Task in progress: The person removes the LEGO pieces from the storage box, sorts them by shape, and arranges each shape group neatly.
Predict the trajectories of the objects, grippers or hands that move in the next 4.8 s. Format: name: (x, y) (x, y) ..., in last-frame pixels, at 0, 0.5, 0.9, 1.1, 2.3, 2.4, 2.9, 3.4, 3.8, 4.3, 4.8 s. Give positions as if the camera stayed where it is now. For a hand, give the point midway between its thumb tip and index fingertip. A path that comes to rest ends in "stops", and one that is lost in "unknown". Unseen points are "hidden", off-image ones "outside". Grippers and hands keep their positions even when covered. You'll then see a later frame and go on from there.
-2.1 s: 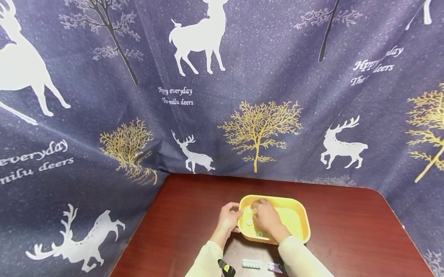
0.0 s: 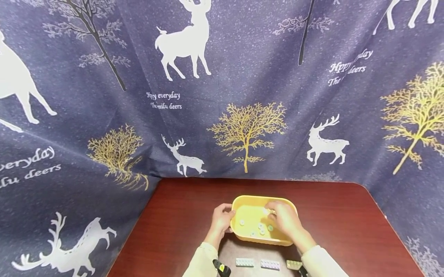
long pale yellow LEGO brick: (269, 212) (278, 215) (286, 219) (289, 222) (310, 242) (310, 244) (318, 255) (320, 262) (322, 265) stops
right hand: (268, 213) (275, 217) (283, 221) (286, 223) (306, 244) (307, 247) (315, 258) (318, 266) (319, 269) stops

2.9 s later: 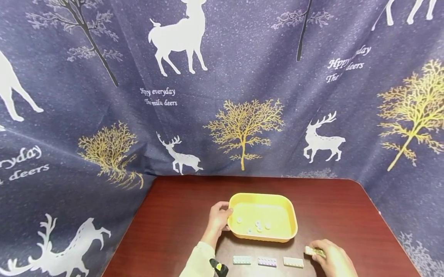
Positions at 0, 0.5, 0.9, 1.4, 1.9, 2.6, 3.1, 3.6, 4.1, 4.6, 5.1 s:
long pale yellow LEGO brick: (314, 252) (316, 259) (319, 263) stops
right hand: (312, 255) (314, 262) (316, 266) (315, 265) (314, 266) (309, 248) (296, 234) (283, 226) (276, 222) (270, 221) (266, 222)

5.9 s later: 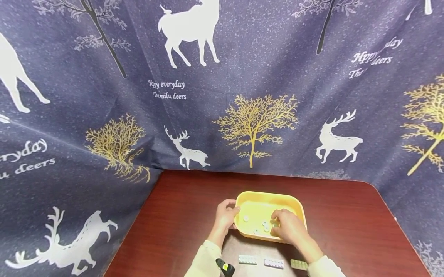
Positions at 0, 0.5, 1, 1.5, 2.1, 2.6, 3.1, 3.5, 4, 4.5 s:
small round green LEGO piece: (275, 225) (274, 225) (274, 224) (273, 224) (268, 225) (267, 226) (266, 235) (265, 237) (261, 246) (255, 262)
right hand: (273, 228) (272, 229) (276, 230) (274, 226) (268, 224) (267, 230) (263, 240) (262, 241) (256, 252) (249, 267)

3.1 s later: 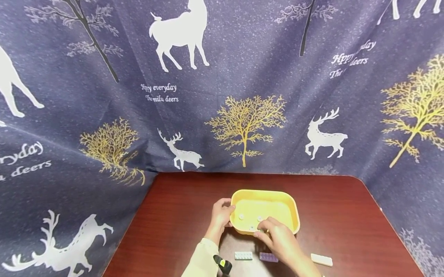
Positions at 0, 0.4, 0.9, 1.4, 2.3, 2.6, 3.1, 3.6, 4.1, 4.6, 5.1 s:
small round green LEGO piece: (259, 229) (258, 232) (255, 240) (250, 256) (244, 271) stops
right hand: (256, 235) (255, 235) (250, 246) (243, 262) outside outside outside outside (242, 264) (254, 235) (260, 225)

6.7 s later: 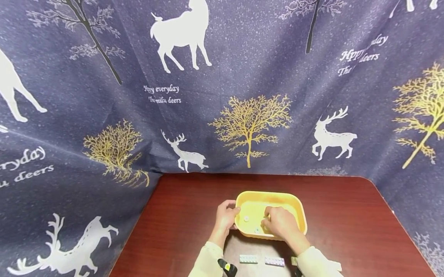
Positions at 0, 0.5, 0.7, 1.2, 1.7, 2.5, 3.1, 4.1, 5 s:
small round green LEGO piece: (266, 219) (265, 220) (266, 219) (268, 219) (270, 220) (269, 228) (268, 240) (267, 266) hidden
right hand: (264, 221) (265, 224) (266, 224) (266, 221) (268, 222) (267, 230) (267, 243) (264, 271) unknown

